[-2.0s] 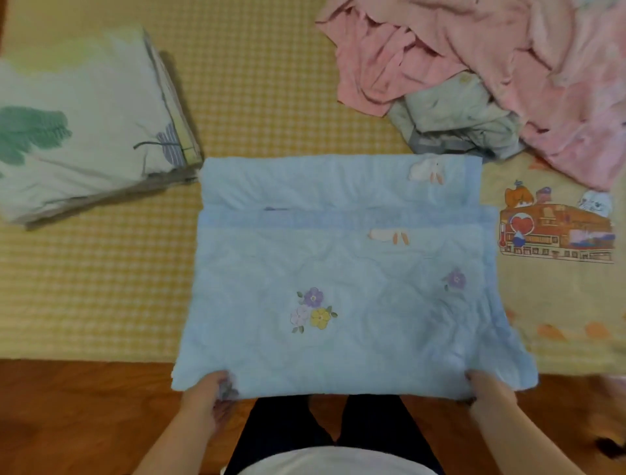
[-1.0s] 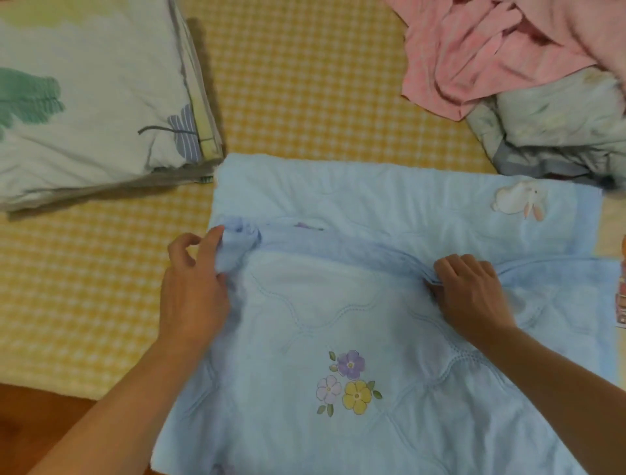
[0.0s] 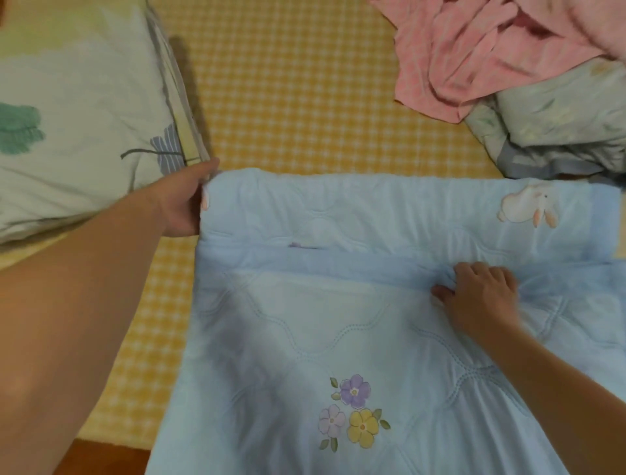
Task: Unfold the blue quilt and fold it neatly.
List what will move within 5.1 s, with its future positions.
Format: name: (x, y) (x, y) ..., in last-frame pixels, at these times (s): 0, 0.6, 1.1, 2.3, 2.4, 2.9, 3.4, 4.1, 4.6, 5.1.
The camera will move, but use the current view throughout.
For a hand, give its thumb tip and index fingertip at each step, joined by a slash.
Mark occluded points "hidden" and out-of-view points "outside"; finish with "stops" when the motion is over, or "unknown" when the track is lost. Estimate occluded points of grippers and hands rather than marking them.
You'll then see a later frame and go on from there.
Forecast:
light blue embroidered quilt: (401, 353) (395, 356) (413, 346) (393, 316) (390, 323) (386, 316) (383, 312) (394, 322) (382, 321) (376, 320)
left hand: (220, 165)/(236, 184) (304, 227)/(301, 219) (266, 191)/(235, 198) (374, 255)/(367, 225) (308, 251)/(296, 221) (338, 354)/(329, 316) (372, 403)/(365, 357) (280, 277)/(269, 246) (221, 277)/(211, 279) (224, 275)/(207, 278)
right hand: (436, 290)/(458, 285) (431, 280)/(448, 276) (621, 190)/outside (402, 238)/(413, 209) (450, 232)/(465, 203) (432, 357)/(443, 321) (440, 386)/(451, 345) (410, 255)/(423, 223) (363, 186)/(378, 169) (371, 371)/(376, 338)

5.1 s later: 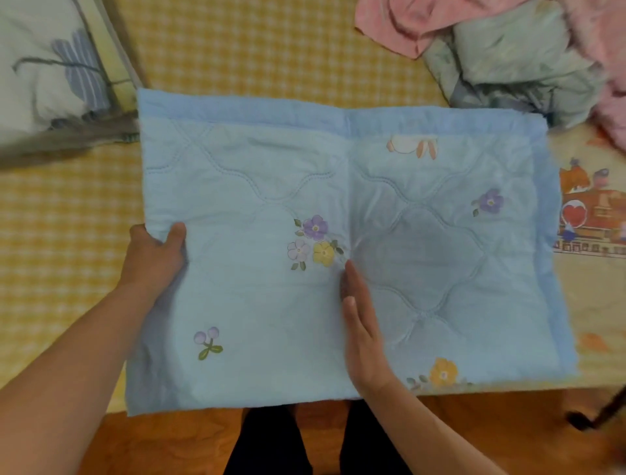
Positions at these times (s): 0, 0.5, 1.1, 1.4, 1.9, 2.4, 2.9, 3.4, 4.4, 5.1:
light blue embroidered quilt: (347, 255) (346, 254) (372, 240) (370, 245) (385, 248) (388, 245) (406, 241) (282, 196) (294, 201) (309, 215)
left hand: (181, 222)/(160, 229) (286, 253)/(270, 196) (588, 251)/(542, 195) (581, 300)/(565, 276) (516, 307)/(496, 266) (529, 319)/(513, 283) (488, 369)/(427, 331) (106, 172)/(31, 158) (201, 341)/(186, 306) (183, 339)/(208, 306)
right hand: (345, 300)/(348, 271) (361, 297)/(359, 280) (577, 200)/(534, 208) (563, 168)/(557, 160) (564, 192)/(569, 172) (521, 166)/(521, 131) (564, 290)/(541, 273) (279, 321)/(266, 315) (402, 254)/(405, 241) (360, 253)/(339, 249)

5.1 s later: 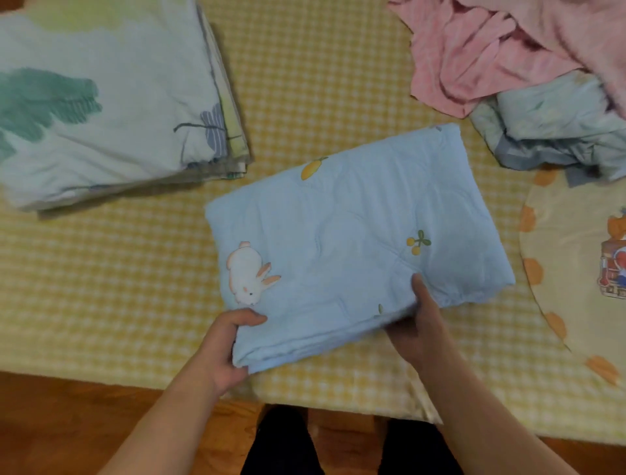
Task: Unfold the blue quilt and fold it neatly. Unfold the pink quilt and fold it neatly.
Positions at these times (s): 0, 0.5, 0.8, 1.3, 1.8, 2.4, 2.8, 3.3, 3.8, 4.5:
light blue embroidered quilt: (357, 245) (266, 201) outside (96, 94) stops
pink floral quilt: (533, 44) (533, 44) (533, 44) (533, 44) (533, 44) (533, 44) (548, 63) (545, 85) (568, 159) (511, 188)
right hand: (410, 276)/(391, 272) (286, 117)/(263, 112) outside (215, 194)/(231, 196) (491, 200)/(481, 195) outside outside outside outside outside

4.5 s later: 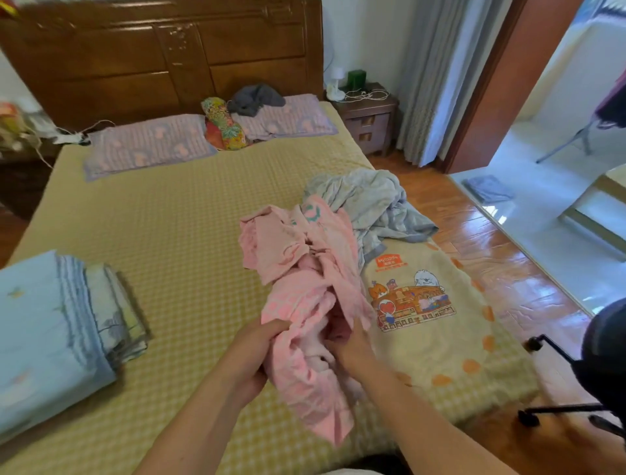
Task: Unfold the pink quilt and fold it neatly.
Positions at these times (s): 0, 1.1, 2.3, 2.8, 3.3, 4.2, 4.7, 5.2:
pink floral quilt: (311, 294) (292, 303) (309, 323) (301, 321) (283, 324) (281, 361) (304, 348) (294, 320)
left hand: (293, 330)/(300, 320) (245, 350)/(251, 351) (333, 409)/(303, 351) (201, 277)/(220, 267) (54, 352)/(38, 338) (154, 425)/(157, 430) (282, 356)/(292, 305) (334, 443)/(321, 403)
right hand: (321, 344)/(343, 318) (338, 320)/(336, 315) (367, 362)/(366, 366) (343, 356)/(348, 338) (345, 369)/(347, 365) outside/(333, 454) unknown

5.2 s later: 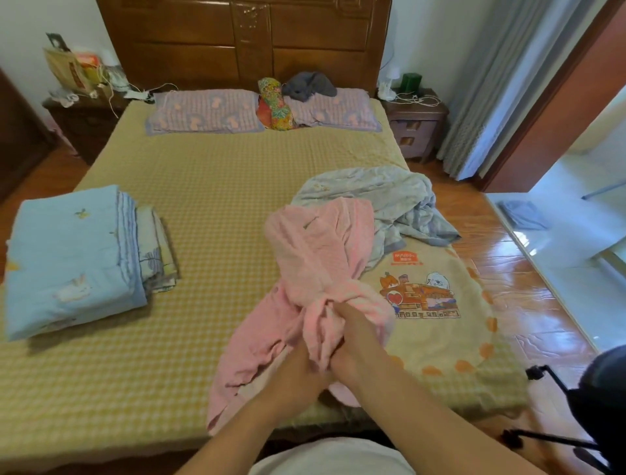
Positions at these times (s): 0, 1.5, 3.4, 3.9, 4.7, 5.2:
pink floral quilt: (308, 289) (434, 328) (396, 344) (373, 348) outside outside
left hand: (331, 366)/(325, 337) (346, 416)/(345, 386) outside/(351, 459) outside unknown
right hand: (329, 306)/(322, 310) (535, 297)/(528, 282) (487, 351)/(469, 323) (465, 423)/(464, 413) unknown

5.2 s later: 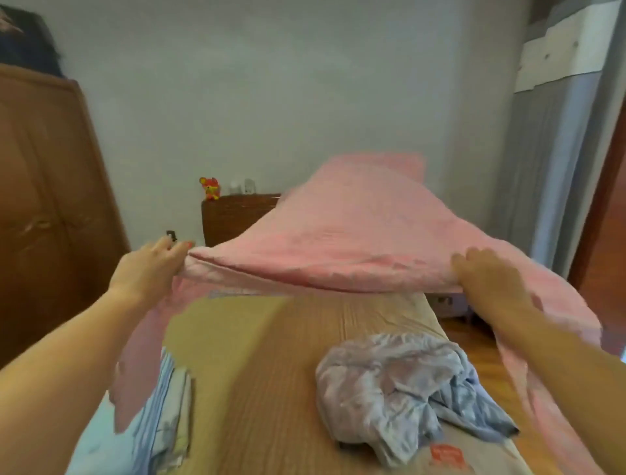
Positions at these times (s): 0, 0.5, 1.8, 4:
pink floral quilt: (352, 235) (222, 412) (271, 243) outside
left hand: (162, 276)/(174, 259) outside (206, 182)/(204, 180) outside
right hand: (484, 289)/(469, 272) outside (358, 192)/(354, 193) outside

